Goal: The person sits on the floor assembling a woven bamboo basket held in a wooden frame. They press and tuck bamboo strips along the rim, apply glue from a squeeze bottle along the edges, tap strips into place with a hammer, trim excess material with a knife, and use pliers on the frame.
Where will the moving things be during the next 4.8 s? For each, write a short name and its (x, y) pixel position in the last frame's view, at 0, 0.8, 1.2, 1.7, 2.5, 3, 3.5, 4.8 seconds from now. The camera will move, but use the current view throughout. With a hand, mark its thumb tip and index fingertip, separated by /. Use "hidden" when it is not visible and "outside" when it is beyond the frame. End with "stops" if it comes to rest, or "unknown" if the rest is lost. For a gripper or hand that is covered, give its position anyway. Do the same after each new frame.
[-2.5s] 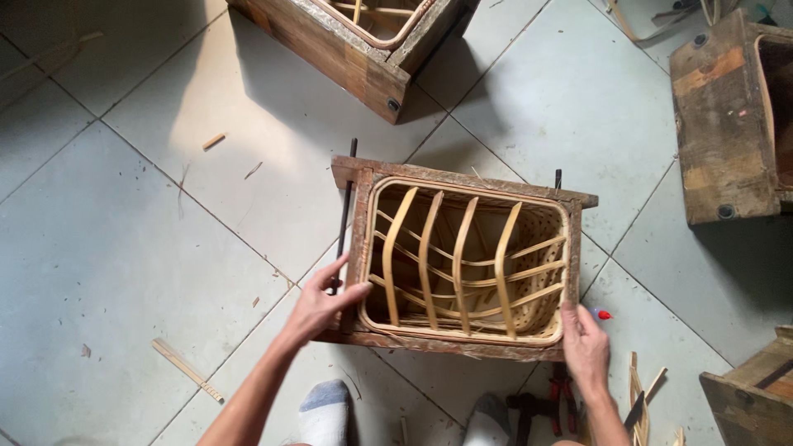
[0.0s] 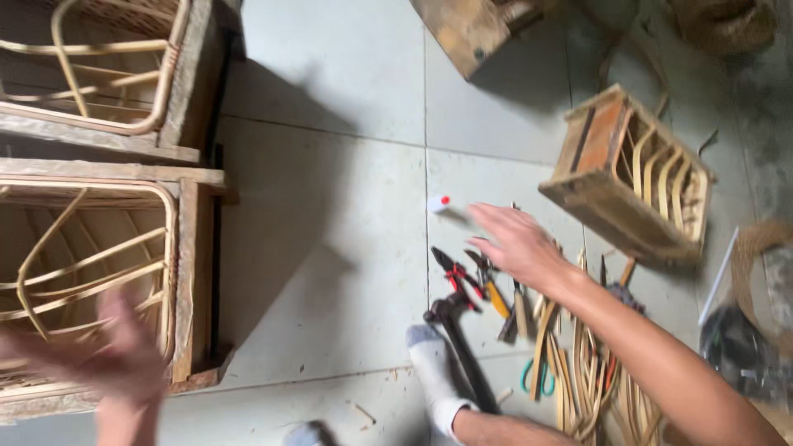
woven basket in yellowish wooden frame: (632, 180) (632, 180) (632, 180) (632, 180) (632, 180) (632, 180) (632, 180) (620, 191)
white glue bottle with red cap: (439, 203) (439, 203) (446, 206) (485, 279) (520, 321) (556, 339) stops
red-handled pliers: (456, 275) (456, 275) (456, 275) (456, 275) (456, 275) (456, 275) (442, 267) (509, 324)
pruning shears with yellow and black handles: (488, 282) (488, 282) (488, 282) (488, 282) (488, 282) (488, 282) (489, 264) (526, 301)
ball-peen hammer: (461, 344) (461, 344) (461, 344) (461, 344) (461, 344) (461, 344) (480, 371) (526, 410)
knife with dark blade: (519, 304) (519, 304) (537, 275) (572, 340) (572, 360) stops
green-handled scissors: (538, 374) (538, 374) (538, 374) (538, 374) (524, 371) (558, 374) stops
short dark metal bar: (509, 326) (509, 326) (509, 326) (509, 326) (509, 326) (575, 342) (561, 344) (561, 344)
small bunch of bamboo strips: (511, 235) (511, 235) (509, 238) (549, 299) (573, 313) stops
left hand: (153, 269)/(47, 262) (441, 229)/(417, 175) (458, 207)/(442, 189) (479, 279)/(463, 264) (510, 327)/(499, 300) (430, 312)/(392, 295) (449, 335)/(426, 301) (382, 326)/(366, 310)
right hand: (470, 245)/(470, 209) (503, 279)/(544, 247) (499, 259)/(518, 243) (549, 319)/(552, 319) (516, 357)/(540, 331) (526, 333)/(546, 311) (426, 276)/(433, 245) (568, 177)/(580, 203)

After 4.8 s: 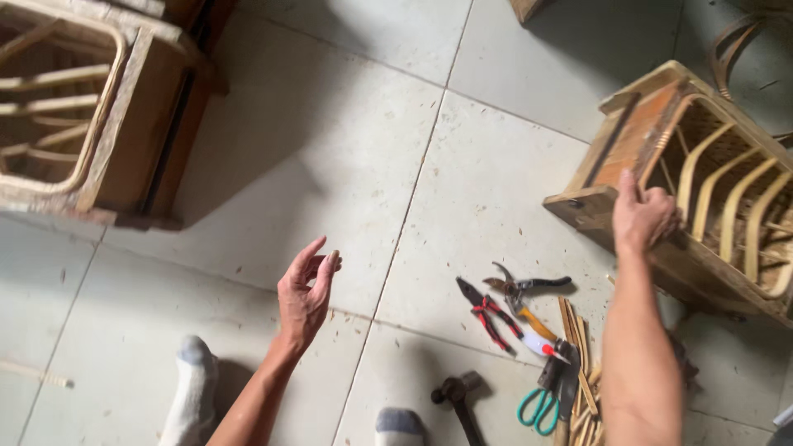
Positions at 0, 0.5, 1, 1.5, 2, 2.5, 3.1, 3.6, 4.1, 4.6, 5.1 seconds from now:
woven basket in yellowish wooden frame: (694, 198) (552, 199) (399, 271) (396, 257) (341, 328) (316, 348) (318, 352) (346, 315) (347, 322) (347, 322) (348, 305)
ball-peen hammer: (462, 406) (462, 406) (462, 406) (462, 406) (462, 406) (494, 437) outside outside outside outside (260, 437)
left hand: (334, 263)/(325, 242) (337, 324)/(330, 302) (298, 322)/(286, 294) (333, 335)/(326, 291) (316, 422)/(295, 402) outside/(305, 440) outside (229, 427)/(245, 390) (214, 444)/(245, 398) outside/(247, 402) outside/(255, 401)
right hand: (622, 164)/(631, 202) (436, 212)/(467, 235) (342, 385)/(377, 358) (413, 375)/(430, 332) (454, 389)/(479, 365) (482, 405)/(492, 400) outside outside outside outside (283, 431)/(298, 416)

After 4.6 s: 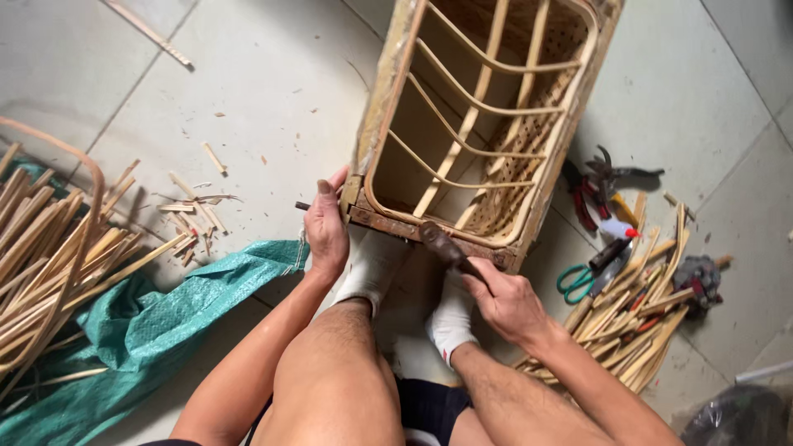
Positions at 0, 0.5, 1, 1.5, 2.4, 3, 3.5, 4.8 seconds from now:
woven basket in yellowish wooden frame: (483, 124) (491, 108) (488, 107) (485, 110) (469, 113) (464, 105) (462, 107) (476, 114)
ball-peen hammer: (461, 260) (383, 165) (385, 150) (458, 2) outside (662, 78) (585, 209) (418, 245)
left hand: (323, 185)/(347, 169) (325, 188)/(351, 174) (334, 185)/(352, 171) (388, 178)/(358, 126) (395, 247)/(396, 216) (389, 232)/(384, 196) (356, 173)/(344, 136) (310, 164)/(342, 157)
right hand: (468, 281)/(465, 256) (415, 181)/(421, 181) (409, 165)/(419, 162) (463, 62)/(453, 62) (684, 10)/(651, 20) (614, 122)/(591, 126) (556, 237)/(550, 226) (413, 271)/(411, 237)

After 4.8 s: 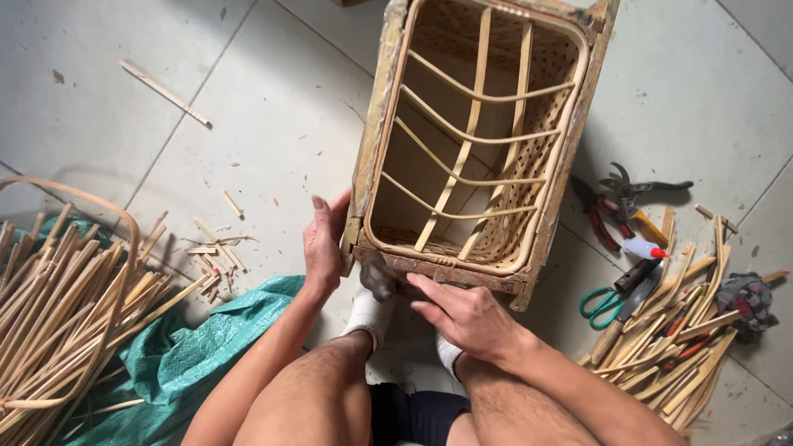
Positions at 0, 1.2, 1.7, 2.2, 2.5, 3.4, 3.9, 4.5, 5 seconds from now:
woven basket in yellowish wooden frame: (477, 142) (471, 139) (475, 135) (464, 130) (454, 126) (443, 154) (449, 158) (457, 171) (457, 170)
red-handled pliers: (598, 213) (598, 213) (598, 213) (598, 213) (598, 213) (598, 213) (601, 221) (418, 51) (418, 49)
ball-peen hammer: (406, 289) (514, 312) (392, 267) (564, 330) (513, 333) (507, 330) stops
left hand: (317, 204)/(350, 192) (308, 224)/(317, 203) (317, 207)/(344, 192) (410, 255)/(403, 226) (395, 249)/(388, 222) (347, 123)/(335, 97) (374, 81)/(364, 63) (386, 61)/(376, 40) (392, 64)/(382, 44)
right hand: (418, 304)/(415, 270) (512, 317)/(513, 288) (403, 257)/(399, 230) (537, 323)/(546, 313) (500, 325)/(510, 319) (580, 227)/(616, 203) (597, 226)/(596, 230) (459, 102)/(449, 107) (456, 99)/(450, 105)

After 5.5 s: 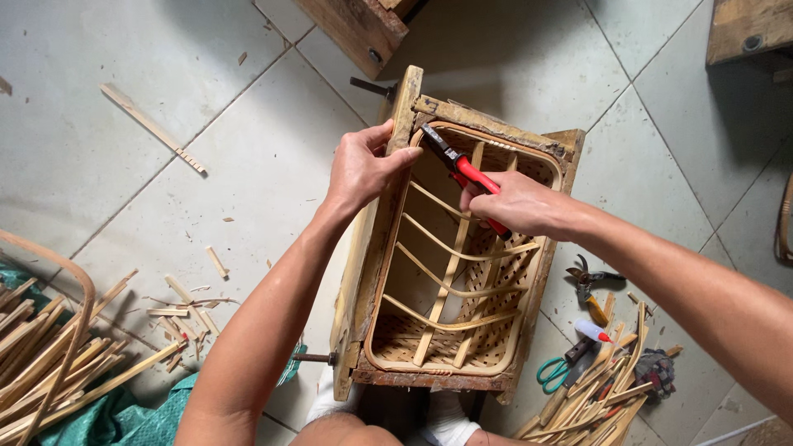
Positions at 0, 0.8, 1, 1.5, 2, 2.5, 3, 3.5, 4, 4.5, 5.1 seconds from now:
woven basket in yellowish wooden frame: (458, 250) (451, 255) (452, 255) (455, 249) (457, 244) (461, 242) (464, 242) (462, 240) (458, 234) (435, 238) (444, 237)
red-handled pliers: (465, 170) (483, 186) (484, 183) (527, 237) (446, 221) (447, 220) (441, 266) (436, 255) (589, 322) (596, 210) (535, 326)
left hand: (415, 153)/(397, 126) (433, 108)/(437, 93) (433, 112)/(439, 102) (389, 182)/(370, 141) (396, 222)/(371, 174) (398, 221)/(375, 175) (389, 273)/(362, 227) (386, 268)/(361, 222) (364, 366)/(401, 348) (343, 378)/(393, 354) (355, 420)/(392, 366)
right hand: (477, 207)/(475, 211) (483, 219)/(457, 212) (477, 215)/(463, 218) (526, 283)/(506, 262) (471, 253)/(474, 250) (478, 253)/(490, 254) (468, 291)/(481, 293) (468, 279)/(482, 281) (569, 338)/(571, 338) (565, 239)/(603, 205) (503, 338)/(539, 328)

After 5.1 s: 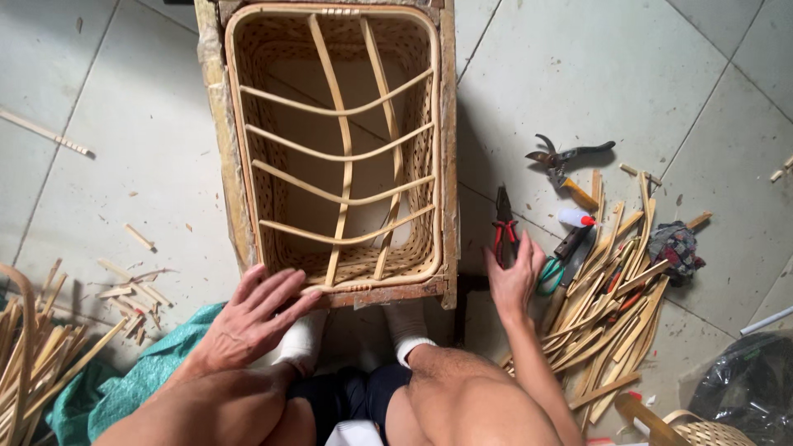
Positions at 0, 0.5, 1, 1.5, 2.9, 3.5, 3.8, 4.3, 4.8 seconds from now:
woven basket in yellowish wooden frame: (337, 149) (351, 159) (343, 152) (347, 156) (348, 151) (346, 150) (342, 152) (348, 147) (349, 158)
ball-peen hammer: (462, 310) (476, 306) (490, 219) (486, 54) outside (252, 7) (384, 0) (239, 66) (381, 330)
left hand: (296, 354)/(312, 294) (271, 270)/(252, 216) (274, 278)/(262, 237) (272, 280)/(263, 250) (285, 275)/(274, 243) (290, 268)/(277, 234) (291, 264)/(278, 230) (289, 253)/(280, 224) (241, 279)/(232, 256)
right hand: (488, 252)/(524, 232) (485, 334)/(489, 326) (488, 228)/(484, 219) (486, 66)/(481, 77) outside (291, 18)/outside outside (294, 77)/(282, 47) (419, 329)/(399, 292)

